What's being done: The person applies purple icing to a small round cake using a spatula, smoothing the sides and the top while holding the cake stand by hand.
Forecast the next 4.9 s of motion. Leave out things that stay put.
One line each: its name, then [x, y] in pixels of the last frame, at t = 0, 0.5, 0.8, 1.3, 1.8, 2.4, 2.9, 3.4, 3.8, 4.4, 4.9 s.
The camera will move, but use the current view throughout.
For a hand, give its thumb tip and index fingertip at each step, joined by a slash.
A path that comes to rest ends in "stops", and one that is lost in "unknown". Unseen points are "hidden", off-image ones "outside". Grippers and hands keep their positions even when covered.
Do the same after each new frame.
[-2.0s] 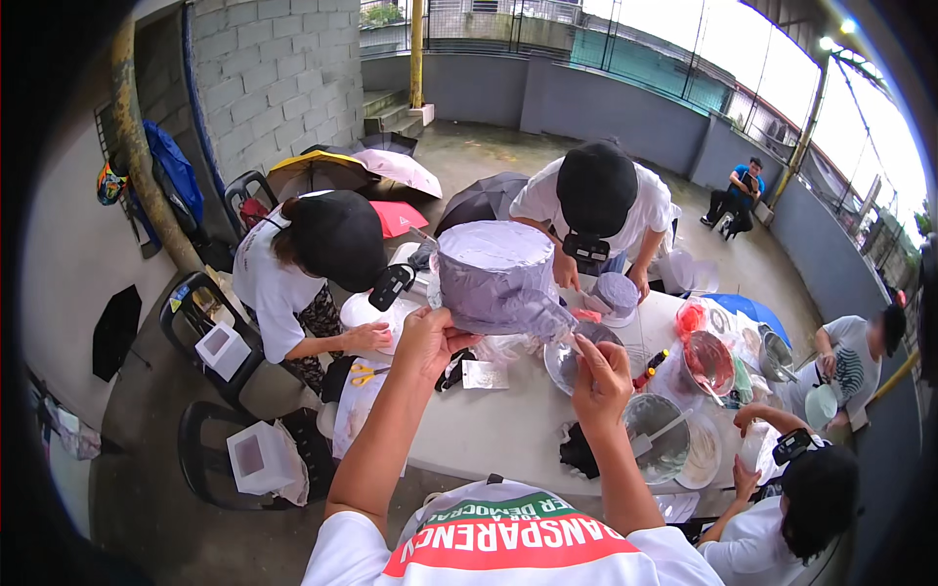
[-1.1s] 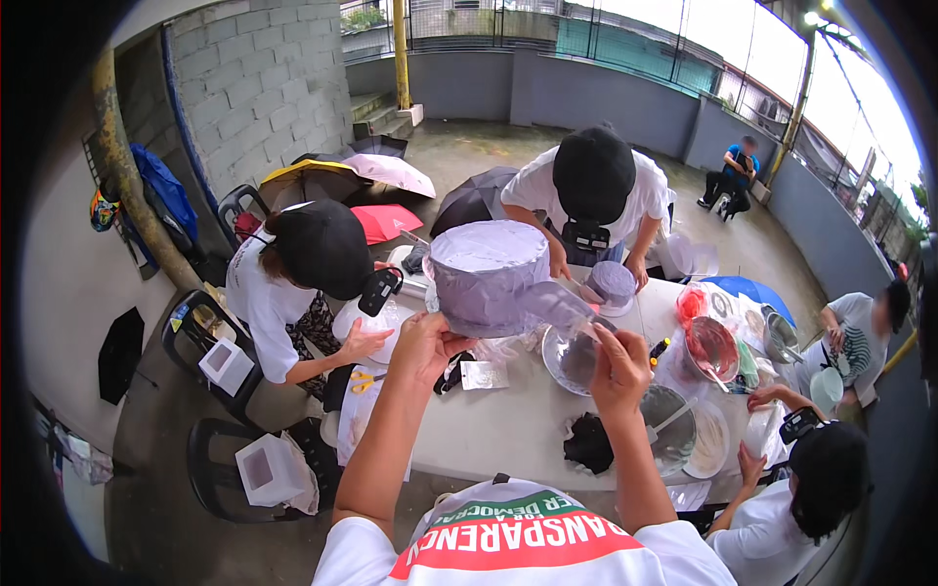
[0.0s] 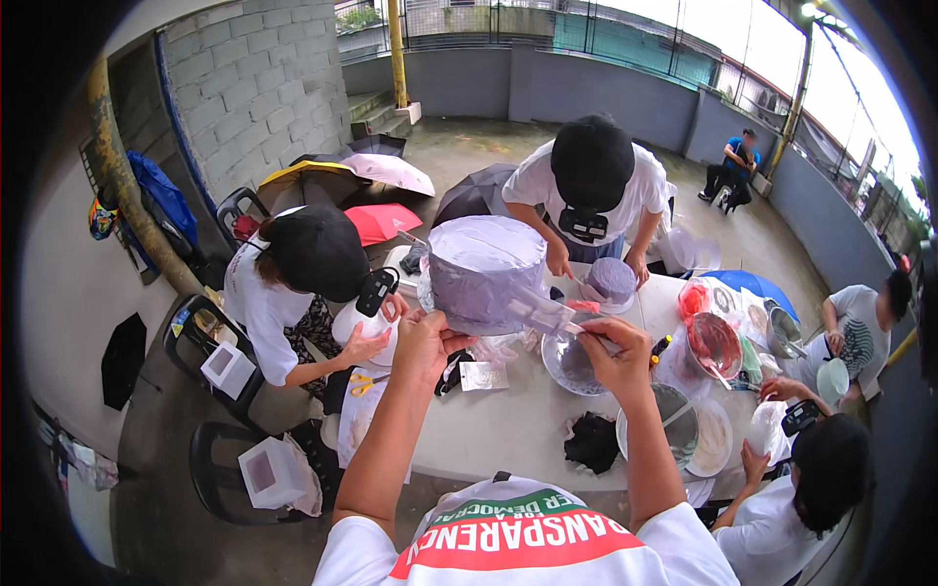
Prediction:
purple iced round cake on a board: [488, 274] [491, 283] [497, 292] [498, 294] [500, 288] [499, 278] [489, 282] [485, 285] [478, 291] stops
clear plastic spatula with purple icing: [567, 325] [583, 323] [570, 322] [618, 311] [616, 308] [602, 311] [596, 311] [531, 317] [534, 311] [534, 318] [555, 308]
left hand: [447, 315]/[452, 307] [440, 320]/[444, 314] [440, 324]/[442, 322] [441, 320]/[447, 318] [446, 320]/[446, 319] [456, 317]/[460, 310] [450, 316]/[460, 314] [448, 316]/[458, 312] [440, 323]/[448, 319] [432, 327]/[443, 322] [432, 331]/[441, 326]
right hand: [588, 335]/[589, 326] [608, 335]/[608, 326] [603, 333]/[603, 324] [641, 324]/[642, 314] [643, 318]/[643, 310] [629, 319]/[628, 311] [621, 320]/[623, 313] [572, 310]/[576, 309] [576, 292]/[574, 289] [575, 302]/[576, 299] [598, 292]/[601, 287]

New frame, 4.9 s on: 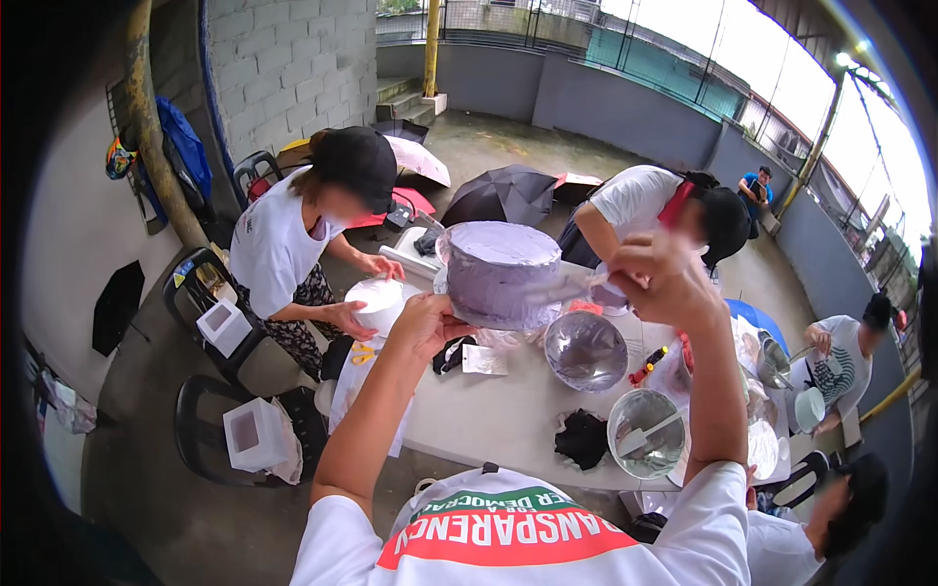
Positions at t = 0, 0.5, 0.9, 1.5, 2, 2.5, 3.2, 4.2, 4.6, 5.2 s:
purple iced round cake on a board: [503, 274] [503, 276] [509, 278] [512, 281] [509, 277] [509, 275] [514, 282] [523, 254] stops
clear plastic spatula with purple icing: [580, 287] [595, 253] [589, 272] [593, 279] [587, 291] [589, 301] [586, 288] [572, 292] [603, 242] [628, 225]
left hand: [453, 301]/[461, 299] [451, 301]/[459, 301] [454, 303]/[460, 301] [454, 298]/[463, 296] [445, 300]/[456, 289] [447, 298]/[449, 289] [447, 304]/[450, 293] [488, 285]/[494, 281] stops
right hand: [620, 278]/[624, 273] [638, 255]/[638, 251] [630, 265]/[631, 258] [634, 269]/[634, 260] [628, 279]/[629, 274] [624, 292]/[619, 288] [626, 280]/[622, 276] [609, 294]/[605, 288] [628, 263]/[624, 256] [642, 258]/[641, 248]

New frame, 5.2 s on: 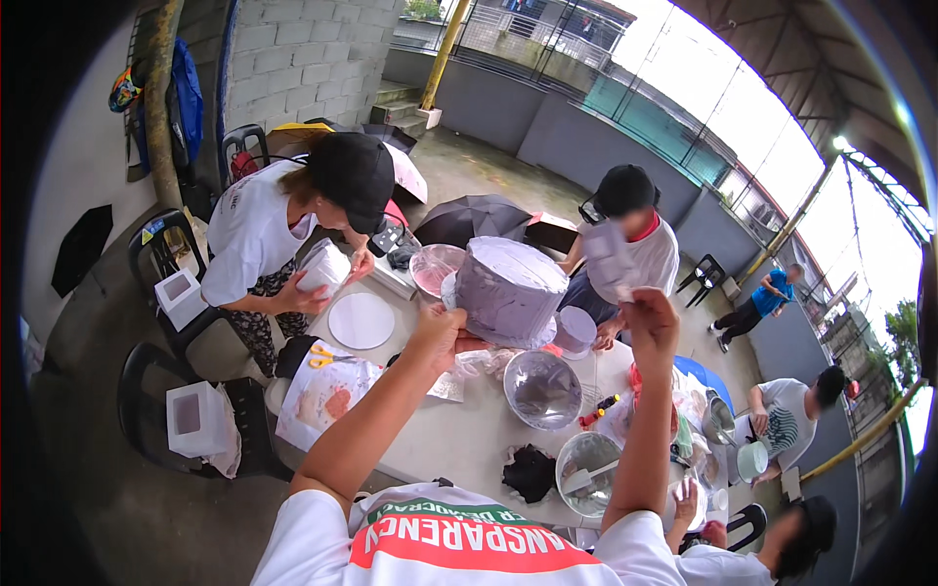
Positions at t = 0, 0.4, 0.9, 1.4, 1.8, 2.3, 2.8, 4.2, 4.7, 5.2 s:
purple iced round cake on a board: [509, 290] [500, 284] [510, 288] [523, 316] [554, 317] [535, 311] [502, 281] [476, 330] [475, 342] [476, 345]
clear plastic spatula with purple icing: [616, 278] [585, 327] [595, 359] [596, 337] [623, 299] [579, 253] [655, 292] [543, 409] [540, 389] [544, 375]
left hand: [468, 315]/[478, 307] [466, 310]/[473, 302] [463, 316]/[470, 311] [469, 332]/[478, 327] [477, 331]/[501, 316] [480, 340]/[491, 325] [450, 303]/[463, 305] [440, 364]/[443, 349] [446, 388]/[447, 372] [449, 391]/[448, 373]
right hand: [623, 310]/[624, 302] [594, 361]/[595, 348] [583, 358]/[578, 353] [573, 350]/[574, 350] [598, 328]/[602, 333] [575, 293]/[567, 291] [648, 322]/[649, 303] [555, 408]/[554, 409] [551, 393]/[548, 397] [557, 380]/[556, 381]

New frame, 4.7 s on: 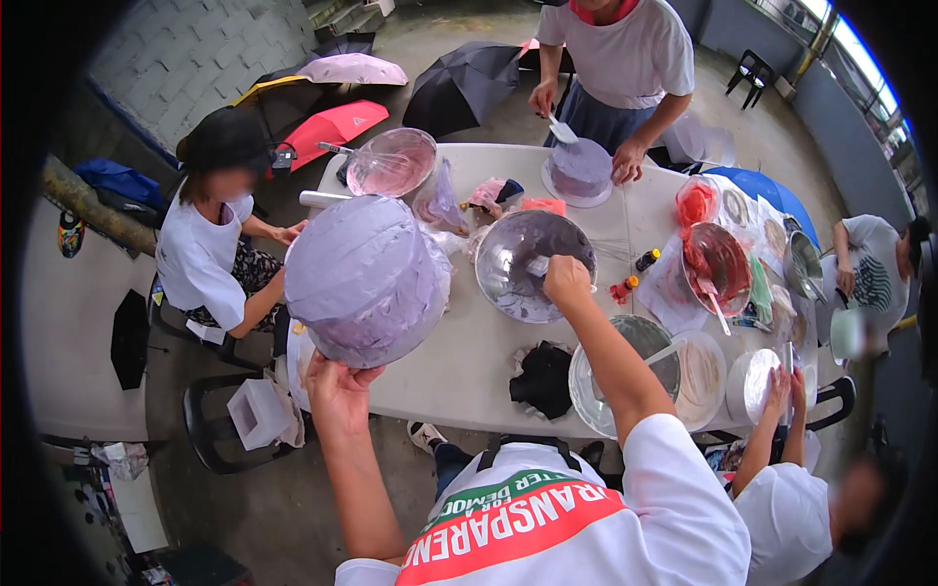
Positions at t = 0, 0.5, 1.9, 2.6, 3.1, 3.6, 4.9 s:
purple iced round cake on a board: [365, 280] [370, 283] [343, 220] [304, 236] [302, 232] [297, 225] [341, 228]
clear plastic spatula with purple icing: [541, 268] [545, 246] [426, 260] [414, 292] [381, 281] [403, 298] [442, 294]
left hand: [341, 360]/[339, 337] [347, 361]/[342, 336] [306, 285]/[323, 273] [272, 289]/[287, 281] [270, 289]/[284, 279] [271, 277]/[286, 277] [303, 286]/[317, 284]
right hand: [557, 270]/[556, 275] [563, 250]/[565, 249] [492, 295]/[458, 276] [476, 338]/[448, 330] [437, 309]/[426, 298] [470, 346]/[423, 323] [443, 344]/[445, 350]

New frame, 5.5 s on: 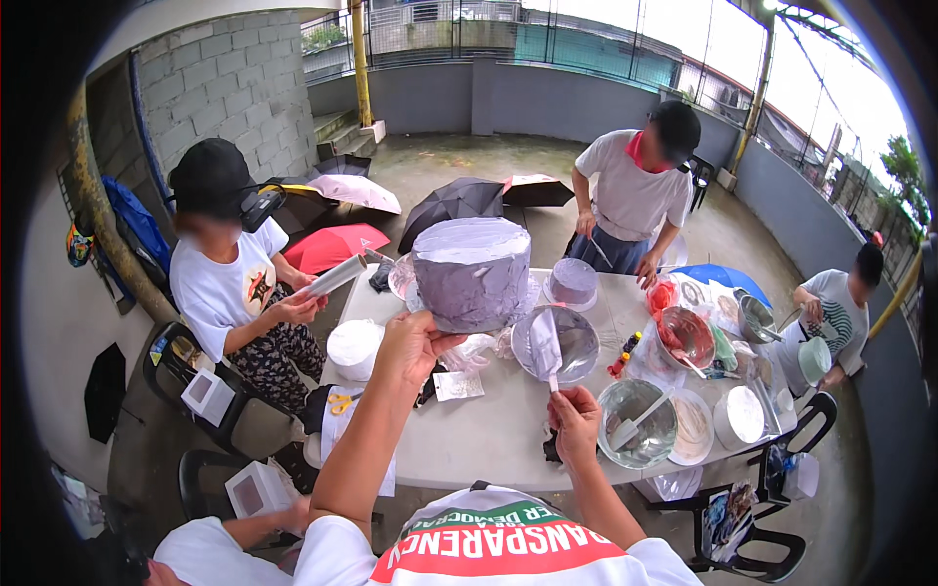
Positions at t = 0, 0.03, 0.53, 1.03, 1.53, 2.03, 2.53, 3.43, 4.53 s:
purple iced round cake on a board: [472, 274] [472, 274] [474, 272] [480, 273] [474, 281] [470, 280] [490, 284] [483, 286] [480, 282]
clear plastic spatula with purple icing: [550, 363] [551, 363] [545, 368] [586, 319] [570, 322] [560, 321] [557, 308] [539, 303] [533, 302]
left hand: [437, 311]/[449, 312] [437, 311]/[450, 312] [438, 312]/[449, 309] [445, 315]/[448, 306] [445, 318]/[452, 305] [442, 319]/[451, 307] [455, 322]/[462, 312] [444, 324]/[456, 317] [441, 320]/[456, 315]
right hand: [552, 391]/[553, 395] [553, 389]/[554, 393] [558, 384]/[558, 389] [620, 324]/[627, 326] [604, 322]/[615, 317] [595, 320]/[605, 312] [592, 286]/[602, 278] [567, 266]/[556, 258] [545, 259]/[545, 249]

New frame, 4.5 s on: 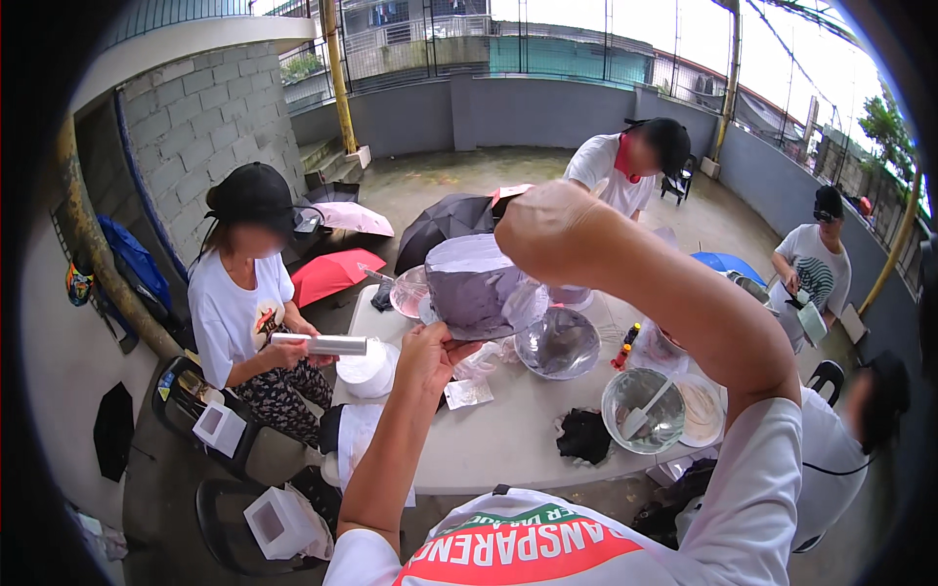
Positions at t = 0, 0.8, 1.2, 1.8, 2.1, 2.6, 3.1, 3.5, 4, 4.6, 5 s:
clear plastic spatula with purple icing: [531, 294] [536, 272] [516, 310] [523, 292] [542, 272] [553, 232] [559, 220] [553, 262] [553, 263] [562, 233] [556, 246]
left hand: [448, 325]/[462, 320] [432, 324]/[444, 321] [436, 326]/[447, 322] [434, 331]/[439, 330] [427, 333]/[434, 333] [427, 335]/[436, 332] [427, 338]/[432, 334] [425, 330]/[438, 331] stops
right hand: [537, 255]/[537, 246] [588, 258]/[589, 253] [559, 287]/[554, 285] [561, 266]/[558, 265] [581, 240]/[579, 249] [588, 205]/[581, 212] [587, 202]/[586, 206] [577, 228]/[576, 232] [575, 222]/[574, 227] [590, 202]/[589, 209] [584, 211]/[583, 217]

